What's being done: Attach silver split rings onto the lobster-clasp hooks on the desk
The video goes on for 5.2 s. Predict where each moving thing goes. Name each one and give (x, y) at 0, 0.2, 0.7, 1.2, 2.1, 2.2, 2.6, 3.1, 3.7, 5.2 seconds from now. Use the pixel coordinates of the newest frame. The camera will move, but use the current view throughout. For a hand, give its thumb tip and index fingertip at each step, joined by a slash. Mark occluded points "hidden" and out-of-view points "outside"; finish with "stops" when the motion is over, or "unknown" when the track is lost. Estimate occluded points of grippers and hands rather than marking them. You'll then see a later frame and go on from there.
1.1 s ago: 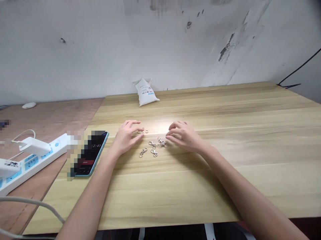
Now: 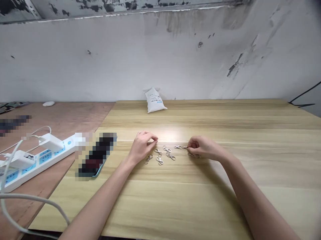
silver lobster-clasp hook: (185, 147) (186, 149) (168, 147) (169, 147) (166, 146) (165, 145) (165, 147) (170, 147) (178, 145) (166, 146)
silver split ring: (157, 141) (159, 141) (164, 147) (166, 148) (164, 145) (164, 144) (163, 146) (165, 147) (161, 147) (163, 142)
left hand: (157, 141)/(159, 141) (159, 142)/(160, 142) (164, 146)/(164, 147) (167, 148)/(165, 149) (164, 145)/(163, 145) (163, 145)/(162, 145) (163, 143)/(162, 147) (163, 145)/(164, 147) (160, 146)/(159, 148) (162, 143)/(163, 142)
right hand: (191, 150)/(191, 151) (190, 151)/(191, 153) (172, 147)/(171, 149) (171, 146)/(168, 144) (166, 146)/(162, 146) (167, 145)/(164, 147) (167, 148)/(167, 155) (174, 143)/(171, 152) (180, 142)/(179, 146) (170, 147)/(170, 149)

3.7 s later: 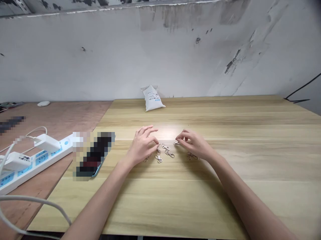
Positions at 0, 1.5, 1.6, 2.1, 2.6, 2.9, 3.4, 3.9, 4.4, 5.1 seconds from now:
silver lobster-clasp hook: (176, 143) (165, 144) (164, 144) (166, 144) (164, 143) (163, 145) (164, 146) (163, 147) hidden hidden
left hand: (158, 144)/(157, 146) (160, 141)/(161, 140) (161, 142)/(162, 143) (164, 145)/(164, 146) (165, 143)/(164, 143) (164, 148)/(164, 145) (163, 147)/(163, 147) (146, 137)/(147, 132) (146, 136)/(147, 135) (147, 136)/(147, 135)
right hand: (178, 140)/(177, 144) (169, 145)/(168, 147) (168, 146)/(167, 147) (168, 144)/(166, 144) (164, 146)/(161, 147) (165, 147)/(163, 150) (166, 148)/(163, 150) (167, 147)/(168, 151) (156, 165)/(149, 150) (196, 154)/(199, 155)

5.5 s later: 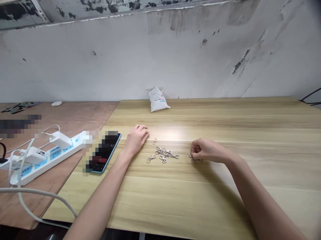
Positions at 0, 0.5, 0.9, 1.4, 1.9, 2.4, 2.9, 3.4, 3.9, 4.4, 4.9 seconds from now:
silver lobster-clasp hook: (192, 154) (177, 143) (171, 139) (171, 142) (172, 142) (169, 142) (169, 143) (169, 143) (168, 145) (169, 144) (170, 143)
silver split ring: hidden (161, 137) (162, 139) (162, 141) (163, 142) (166, 142) (167, 143) stops
left hand: (149, 133)/(150, 135) (159, 137)/(161, 137) (161, 139)/(162, 139) (161, 140)/(162, 142) (162, 142)/(162, 143) (164, 143)/(164, 144) (165, 144)/(165, 145) (165, 144)/(165, 145) (165, 145)/(163, 144) (164, 146)/(164, 148) (164, 146)/(166, 142)
right hand: (196, 156)/(196, 157) (179, 144)/(178, 146) (177, 142)/(173, 141) (173, 142)/(174, 144) (178, 143)/(171, 142) (173, 143)/(172, 145) (173, 143)/(172, 145) (172, 143)/(172, 146) (173, 145)/(173, 148) (175, 144)/(173, 145) (177, 141)/(174, 143)

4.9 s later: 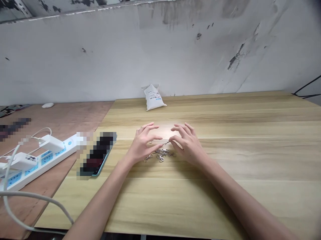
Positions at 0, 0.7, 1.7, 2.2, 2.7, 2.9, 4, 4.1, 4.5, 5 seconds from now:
silver lobster-clasp hook: hidden hidden (189, 156) (187, 152) (179, 146) (179, 145) (166, 142) stops
silver split ring: hidden hidden (152, 139) (152, 139) (152, 142) (152, 141) (160, 140) (160, 141) (160, 140) (162, 142)
left hand: (161, 145)/(162, 141) (161, 141)/(161, 142) (150, 136)/(151, 135) (153, 139)/(153, 140) (152, 144)/(150, 143) (152, 143)/(151, 143) (159, 141)/(161, 141) (159, 142)/(161, 142) (159, 141)/(161, 141) (160, 143)/(164, 143)
right hand: (173, 140)/(171, 141) (173, 141)/(170, 143) (193, 155)/(197, 154) (194, 157)/(196, 157) (186, 148)/(187, 150) (186, 148)/(186, 150) (170, 144)/(171, 147) stops

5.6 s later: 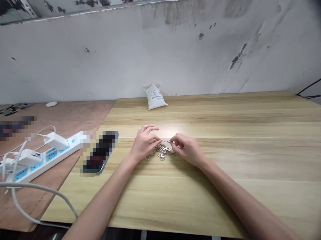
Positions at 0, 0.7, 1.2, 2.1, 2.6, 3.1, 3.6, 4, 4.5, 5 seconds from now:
left hand: (161, 140)/(160, 142) (161, 141)/(162, 142) (162, 141)/(162, 143) (163, 143)/(163, 145) (163, 143)/(163, 145) (163, 144)/(163, 146) (163, 144)/(163, 146) (163, 144)/(163, 146) stops

